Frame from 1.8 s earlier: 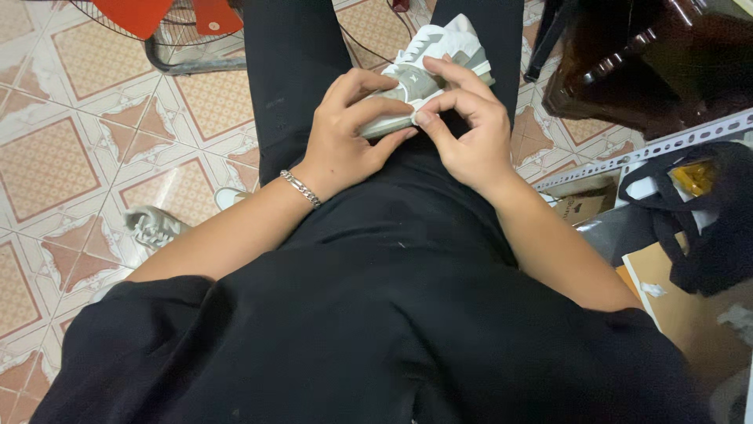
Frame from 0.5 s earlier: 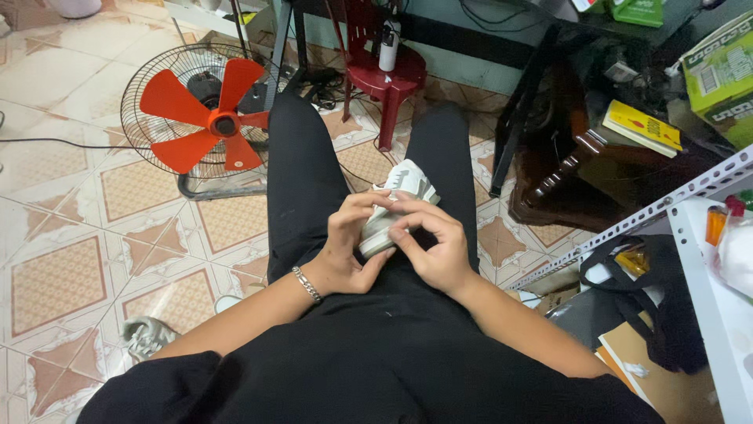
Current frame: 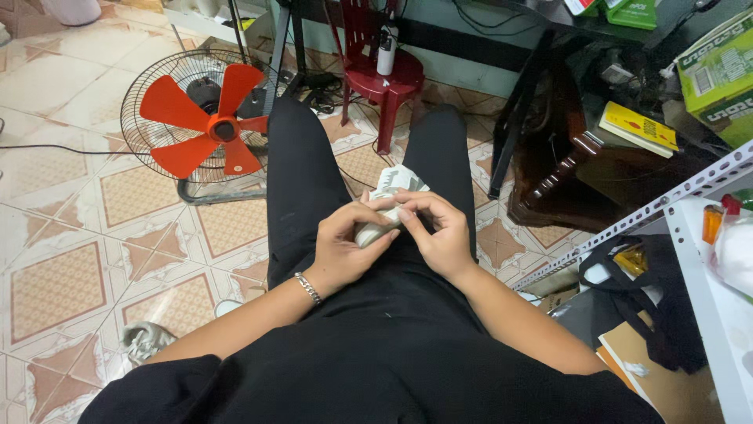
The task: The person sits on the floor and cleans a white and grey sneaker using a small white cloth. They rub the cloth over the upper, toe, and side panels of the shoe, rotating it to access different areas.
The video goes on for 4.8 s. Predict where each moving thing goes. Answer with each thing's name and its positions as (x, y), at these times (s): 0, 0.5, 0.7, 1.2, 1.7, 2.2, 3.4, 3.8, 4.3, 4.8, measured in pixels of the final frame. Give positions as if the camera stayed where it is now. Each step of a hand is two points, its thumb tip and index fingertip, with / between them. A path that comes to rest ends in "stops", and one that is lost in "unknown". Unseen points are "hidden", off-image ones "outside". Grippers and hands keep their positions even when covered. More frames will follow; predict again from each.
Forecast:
small white cloth: (395, 212) (398, 212) (399, 211) (409, 204) (403, 219) (404, 220) (405, 223) (415, 216) (409, 218) (406, 222)
left hand: (400, 233)/(385, 227) (398, 241)/(382, 211) (399, 238)/(382, 211) (395, 233)/(393, 196) (404, 242)/(391, 229) (391, 246)/(390, 223) (396, 252)/(386, 230) (406, 251)/(397, 224) stops
right hand: (399, 210)/(400, 211) (400, 213)/(402, 213) (400, 212)/(403, 213) (412, 204)/(412, 204) (402, 220)/(404, 220) (404, 220)/(406, 221) (405, 222)/(408, 222) (415, 215)/(417, 217) (412, 217)/(414, 219) (408, 221)/(411, 222)

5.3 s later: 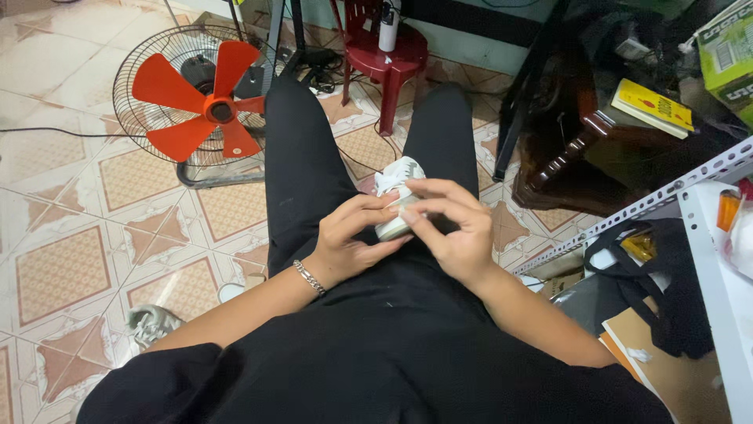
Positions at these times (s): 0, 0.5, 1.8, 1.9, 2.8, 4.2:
small white cloth: (402, 210) (419, 203) (398, 224) (398, 223) (400, 220) (423, 212)
right hand: (404, 212)/(407, 209) (417, 203)/(420, 201) (395, 221)/(396, 221) (398, 216)/(398, 218) (399, 218)/(401, 216) (413, 207)/(419, 209)

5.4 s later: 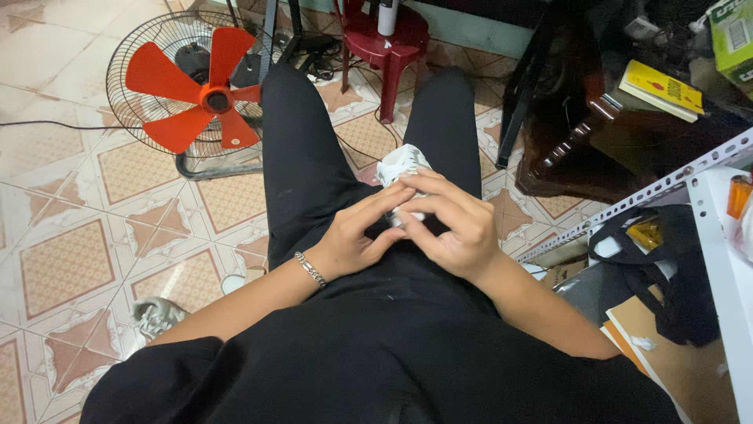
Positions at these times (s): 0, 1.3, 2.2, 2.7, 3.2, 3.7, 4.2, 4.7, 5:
white and grey sneaker: (405, 180) (407, 181) (418, 176) (416, 174) (423, 174) (409, 180) (362, 249) stops
small white cloth: (402, 213) (421, 203) (450, 180) (448, 178) (464, 178) (505, 144) (458, 183) (466, 185) (467, 185)
left hand: (409, 231)/(411, 192) (409, 219)/(408, 202) (404, 210)/(405, 195) (410, 219)/(395, 151) (407, 213)/(397, 148) (387, 232)/(361, 148) (330, 261)/(337, 225) (358, 162)/(414, 170) (398, 205)/(423, 200)
right hand: (399, 210)/(401, 210) (410, 197)/(415, 196) (437, 174)/(440, 173) (437, 173)/(440, 171) (457, 178)/(456, 170) (519, 147)/(508, 142) (467, 177)/(455, 178) (478, 187)/(463, 186) (477, 187)/(465, 186)

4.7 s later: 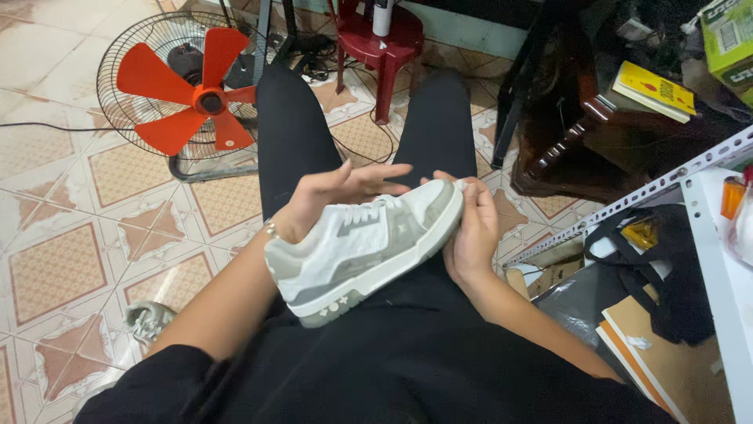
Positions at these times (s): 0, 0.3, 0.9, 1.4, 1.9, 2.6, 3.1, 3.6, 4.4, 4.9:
white and grey sneaker: (359, 250) (358, 254) (345, 260) stops
small white cloth: (462, 185) (464, 184) (481, 165) (434, 189) (431, 194) (419, 218) (430, 193) stops
left hand: (353, 162)/(410, 169) (395, 205)/(419, 199) (370, 211)/(382, 206) (367, 218)/(371, 194) (365, 199)/(372, 188) (379, 210)/(385, 202) (374, 213)/(379, 200) (375, 219)/(378, 204) (376, 214)/(376, 188) (379, 218)/(381, 197)
right hand: (475, 187)/(460, 185) (474, 186)/(461, 186) (494, 172)/(486, 160) (441, 190)/(436, 188) (439, 195)/(431, 197) (420, 213)/(421, 215) (437, 198)/(432, 201) (439, 192)/(436, 193) stops

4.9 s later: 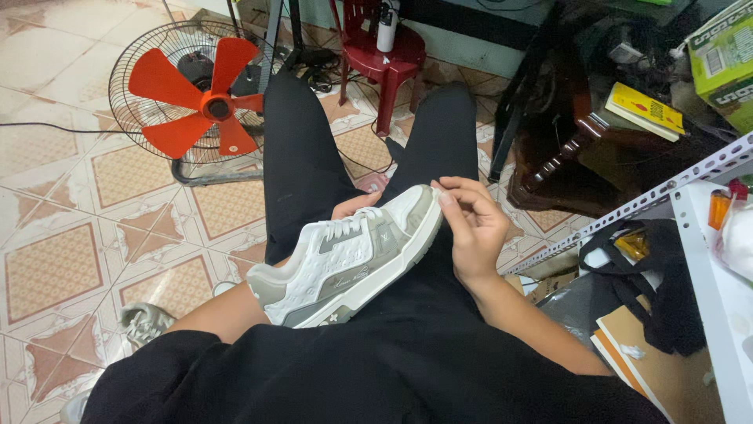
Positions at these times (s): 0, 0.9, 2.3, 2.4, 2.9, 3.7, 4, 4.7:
small white cloth: (438, 193) (435, 201) (422, 223) (435, 202) (436, 197) (438, 197) (419, 224) (422, 216)
left hand: (383, 221)/(386, 201) (382, 222)/(382, 195) (382, 210)/(385, 198) (383, 210)/(385, 200) (378, 219)/(380, 188) (377, 211)/(386, 200) (381, 198)/(386, 196) (377, 214)/(387, 210)
right hand: (443, 195)/(441, 196) (439, 201)/(436, 204) (423, 218)/(425, 223) (440, 200)/(436, 205) (439, 199)/(437, 204) (439, 202)/(437, 205) (420, 224)/(422, 224) (427, 215)/(427, 217)

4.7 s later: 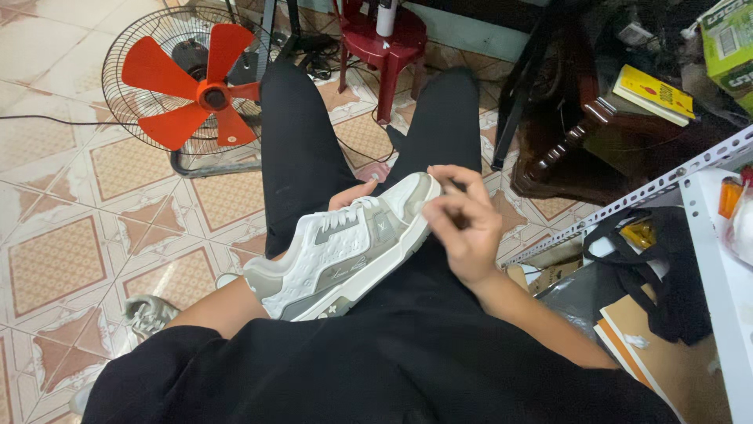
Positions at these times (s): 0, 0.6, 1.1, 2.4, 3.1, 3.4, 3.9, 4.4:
small white cloth: (421, 207) (417, 216) (427, 201) (425, 203) (404, 234) (429, 201) (423, 208) (414, 220)
left hand: (375, 205)/(386, 201) (375, 206)/(375, 184) stops
right hand: (426, 207)/(426, 208) (421, 212)/(423, 215) (430, 200)/(431, 204) (431, 203)/(428, 207) (409, 232)/(414, 230) (433, 201)/(431, 204) (427, 208)/(426, 211) (416, 219)/(419, 222)

